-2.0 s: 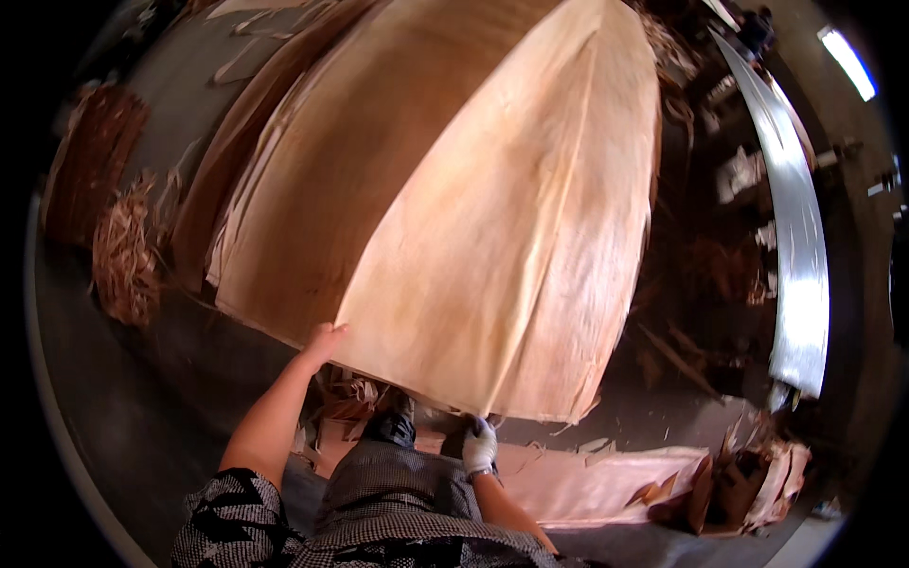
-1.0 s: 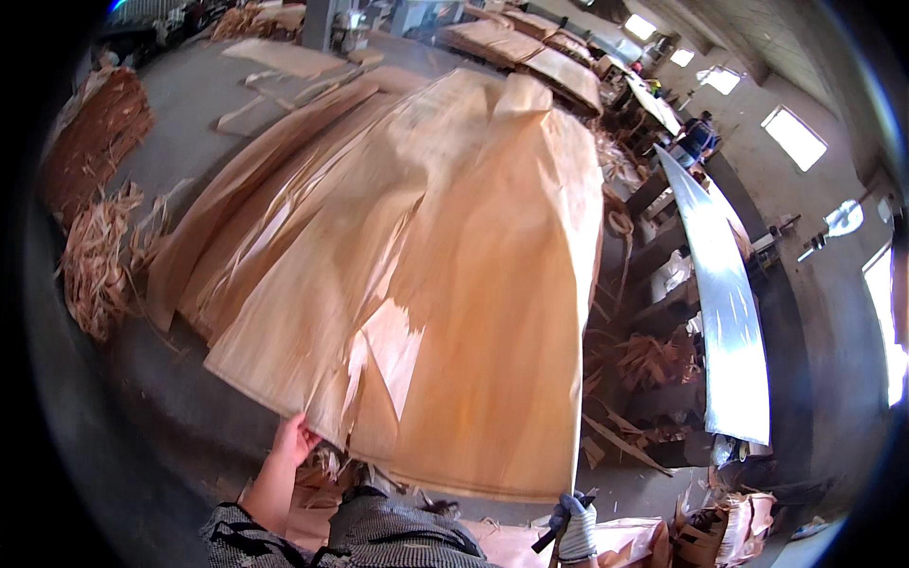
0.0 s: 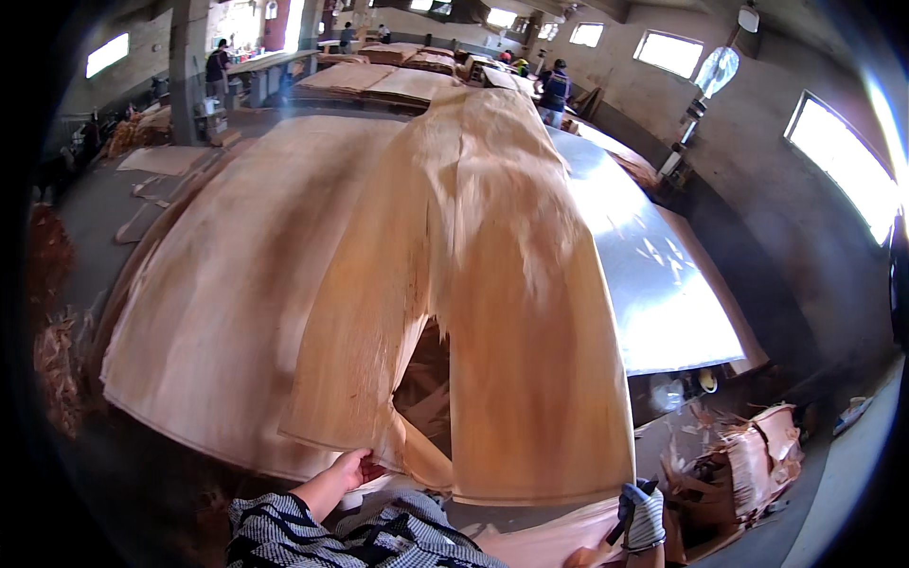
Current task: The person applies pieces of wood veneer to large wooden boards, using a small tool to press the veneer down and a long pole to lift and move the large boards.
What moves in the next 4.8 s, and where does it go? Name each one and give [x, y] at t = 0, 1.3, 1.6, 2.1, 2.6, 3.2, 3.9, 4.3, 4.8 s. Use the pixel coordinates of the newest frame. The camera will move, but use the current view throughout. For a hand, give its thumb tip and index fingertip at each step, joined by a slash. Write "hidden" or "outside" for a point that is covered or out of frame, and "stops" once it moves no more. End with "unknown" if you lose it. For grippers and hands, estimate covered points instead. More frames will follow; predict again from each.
large pale torn veneer sheet: [469, 284] [611, 233] [618, 244] [601, 282] [601, 275] [603, 283] [618, 273] [628, 272] [633, 281]
long bamboo pole: hidden hidden hidden [679, 271] [683, 272] [708, 370] [709, 367] [724, 379] [696, 291]
black utility knife: [625, 520] [732, 334] [734, 342] [713, 373] [718, 361] [713, 392] [712, 380] [714, 393] [718, 409]
left hand: [368, 451]/[373, 454] [663, 230]/[671, 225] [649, 299]/[649, 286] [597, 384]/[594, 383] [599, 378]/[596, 379] [600, 383]/[599, 388] [605, 382]/[604, 385] [597, 384]/[596, 388] [596, 385]/[596, 392]
right hand: [627, 487]/[629, 487] [723, 319]/[725, 321] [727, 328]/[727, 330] [707, 359]/[709, 361] [712, 352]/[714, 355] [709, 388]/[713, 390] [707, 371]/[708, 373] [722, 402]/[725, 405] [713, 397]/[715, 403]

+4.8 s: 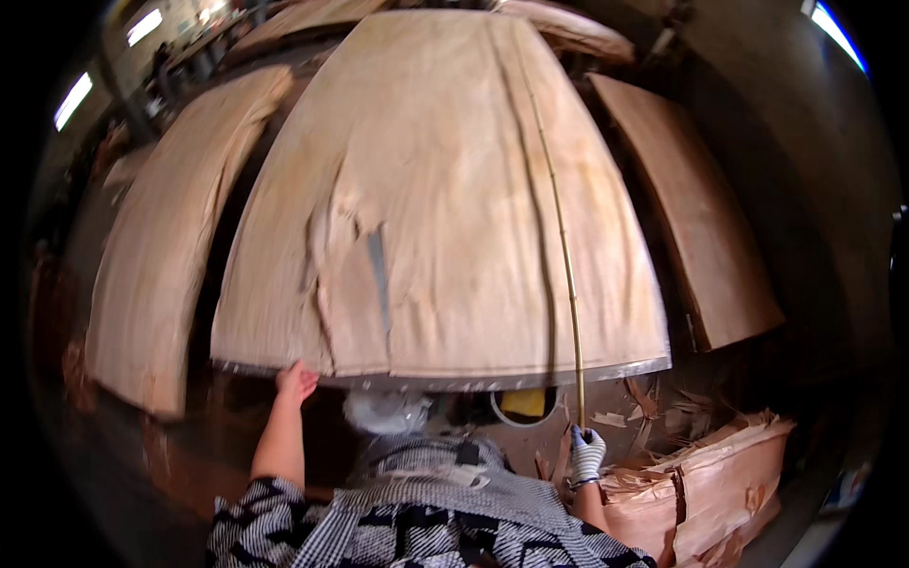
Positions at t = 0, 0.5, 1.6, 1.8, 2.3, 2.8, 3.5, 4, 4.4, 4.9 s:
large pale torn veneer sheet: [440, 199] [426, 219] [499, 204] stops
long bamboo pole: [558, 213] [537, 214] [557, 231] stops
black utility knife: [574, 454] [570, 398] hidden hidden [673, 526] [703, 523] outside [651, 450] [599, 224] [398, 347]
pink veneer sheet: hidden hidden [729, 497] [729, 497] [726, 497] [738, 495] [693, 498] [652, 497] [478, 420] [374, 263]
narrow pink veneer strip: hidden hidden [703, 537] [719, 546] [742, 535] [742, 535] [742, 535] hidden hidden hidden
left hand: [299, 360]/[305, 369] [334, 352]/[327, 340] [528, 513]/[546, 505] [532, 501]/[542, 492] [558, 509]/[564, 500] [567, 508]/[574, 500] [663, 436]/[666, 434] [559, 542]/[597, 525] [347, 440]/[357, 420] [320, 362]/[327, 354]
right hand: [574, 428]/[576, 440] [570, 390]/[574, 388] [649, 532]/[651, 529] outside [678, 506]/[682, 505] [701, 516]/[701, 518] outside [685, 458]/[691, 449] [611, 213]/[597, 202] [394, 347]/[393, 332]

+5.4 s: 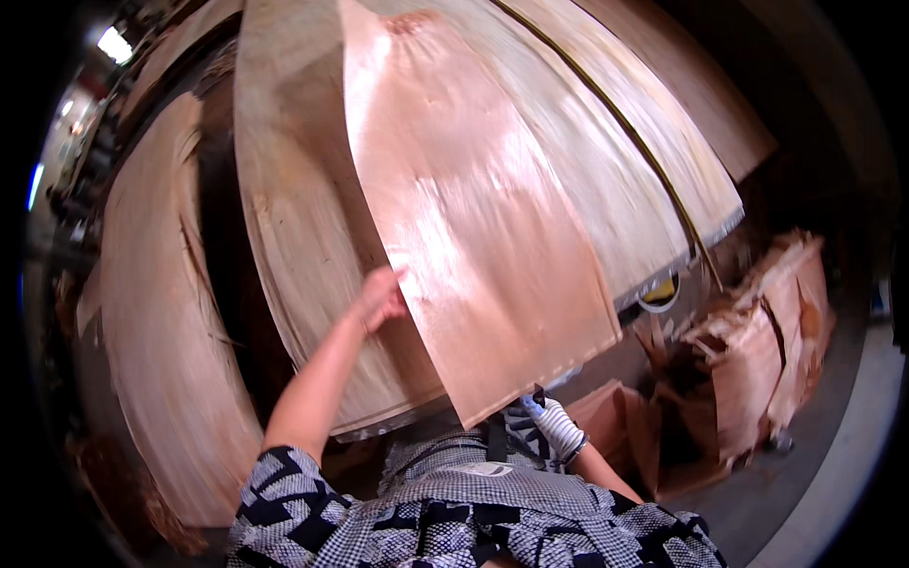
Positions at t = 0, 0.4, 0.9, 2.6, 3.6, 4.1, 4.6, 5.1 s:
black utility knife: [537, 400] [508, 423] [492, 437] [383, 129] [460, 432] [415, 187] [465, 124] [559, 238]
pink veneer sheet: [469, 213] [483, 207] [490, 200] [452, 220] stops
left hand: [407, 267]/[416, 272] [398, 189]/[399, 195] [381, 150]/[386, 157] [381, 84]/[391, 69] [421, 196]/[436, 170] [386, 91]/[392, 65] [382, 102]/[397, 73] [457, 148]/[475, 131]
right hand: [522, 397]/[513, 400] [517, 392]/[519, 392] [503, 411]/[511, 410] [391, 154]/[401, 156] [461, 442]/[465, 442] [424, 211]/[428, 206] [471, 142]/[483, 150] [564, 254]/[564, 264]

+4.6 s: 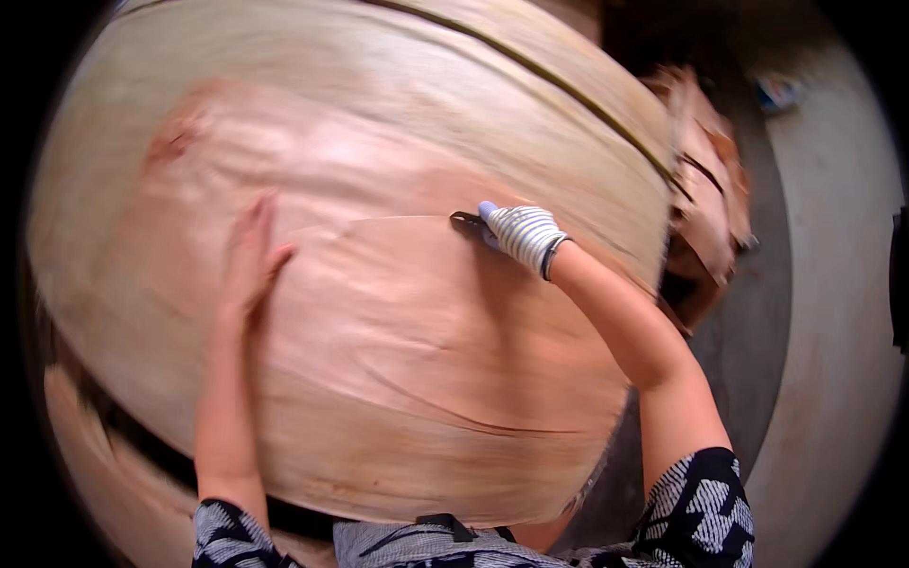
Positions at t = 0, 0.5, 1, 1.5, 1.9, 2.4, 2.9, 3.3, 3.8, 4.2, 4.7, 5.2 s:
black utility knife: [472, 224] [602, 265] [646, 279] [544, 298] [560, 316] stops
pink veneer sheet: [369, 263] [369, 263] [369, 263] [369, 263] [369, 263] [369, 263] [369, 263] [369, 263] [337, 193] [299, 182] [280, 220] [684, 405]
left hand: [280, 249]/[269, 195] [447, 246]/[453, 210] [445, 246]/[448, 210] [466, 246]/[453, 210] [477, 246]/[463, 213] [422, 394]/[428, 374] [411, 488]/[417, 481] [413, 507]/[416, 499] [404, 514]/[407, 505] [407, 519]/[408, 507] [242, 403]/[233, 367] [683, 487]/[688, 475]
right hand: [464, 230]/[479, 228] [598, 267]/[595, 270] [638, 287]/[644, 272] [543, 290]/[545, 262] [553, 228]/[557, 216] [563, 218]/[568, 208] [553, 220]/[557, 207] [504, 200]/[509, 186] [514, 186]/[505, 174] [476, 181]/[474, 172] [643, 557]/[624, 543] [684, 507]/[698, 489]

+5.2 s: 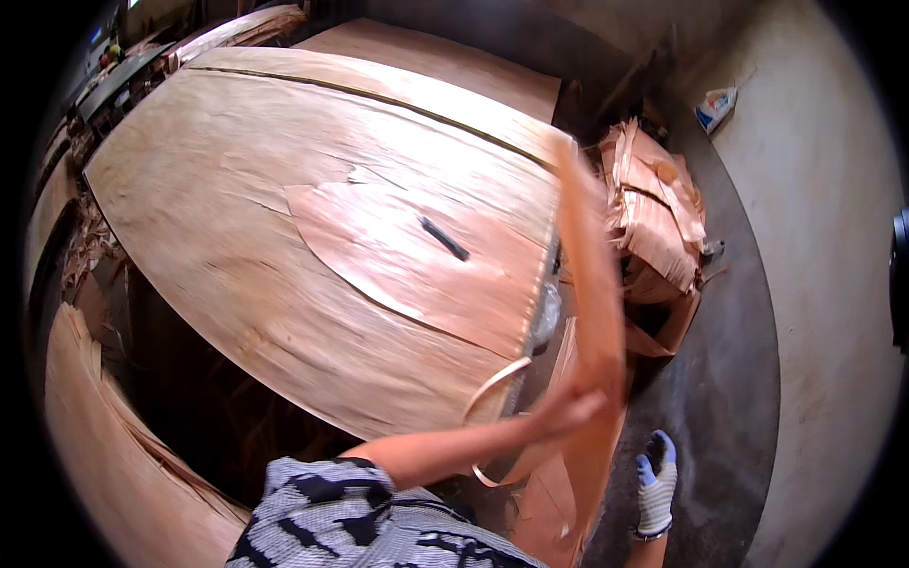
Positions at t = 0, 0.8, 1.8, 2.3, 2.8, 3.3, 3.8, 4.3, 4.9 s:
pink veneer sheet: [589, 327] [762, 301] [679, 189] [679, 189] [679, 189] hidden hidden hidden hidden
white paper tape strip: hidden hidden hidden [588, 294] [569, 257] [576, 233] [592, 231] [572, 262] [512, 227]
left hand: [599, 398]/[607, 389] [623, 343]/[621, 342] [547, 306]/[540, 298] [625, 303]/[621, 304] [587, 271]/[580, 269] [565, 256]/[546, 240] [594, 237]/[592, 235] [562, 265]/[556, 259] [495, 236]/[478, 234]
right hand: [637, 460]/[654, 436] [753, 402]/[758, 389] [684, 224]/[682, 213] [627, 300]/[620, 298] [585, 242]/[582, 247] [597, 227]/[595, 226] [592, 228]/[592, 225] [543, 234]/[539, 237] [475, 216]/[476, 219]

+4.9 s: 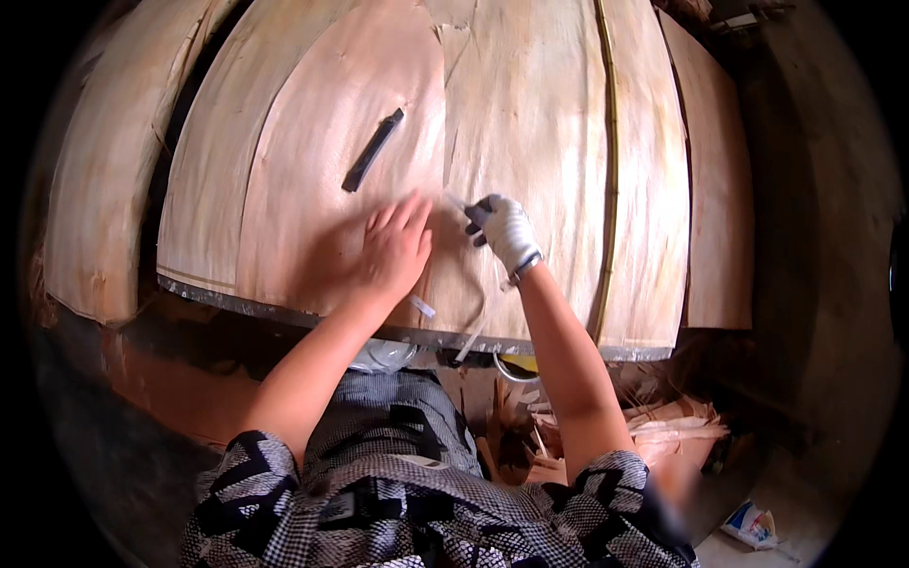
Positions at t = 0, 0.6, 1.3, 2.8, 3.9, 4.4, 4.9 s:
white paper tape strip: [469, 277] [329, 273] [279, 215] [428, 27] [446, 49] [456, 47] [374, 13]
left hand: [432, 247]/[430, 220] [295, 287]/[297, 272] [256, 200]/[253, 173] [412, 14]/outside [416, 52]/[430, 32] [436, 57]/[447, 41] [370, 24]/[363, 1]
right hand: [469, 215]/[471, 222] [349, 268]/[347, 262] [282, 166]/[293, 168] [427, 4]/[430, 12] [470, 49]/[469, 54] [461, 52]/[470, 54] [382, 13]/[395, 18]

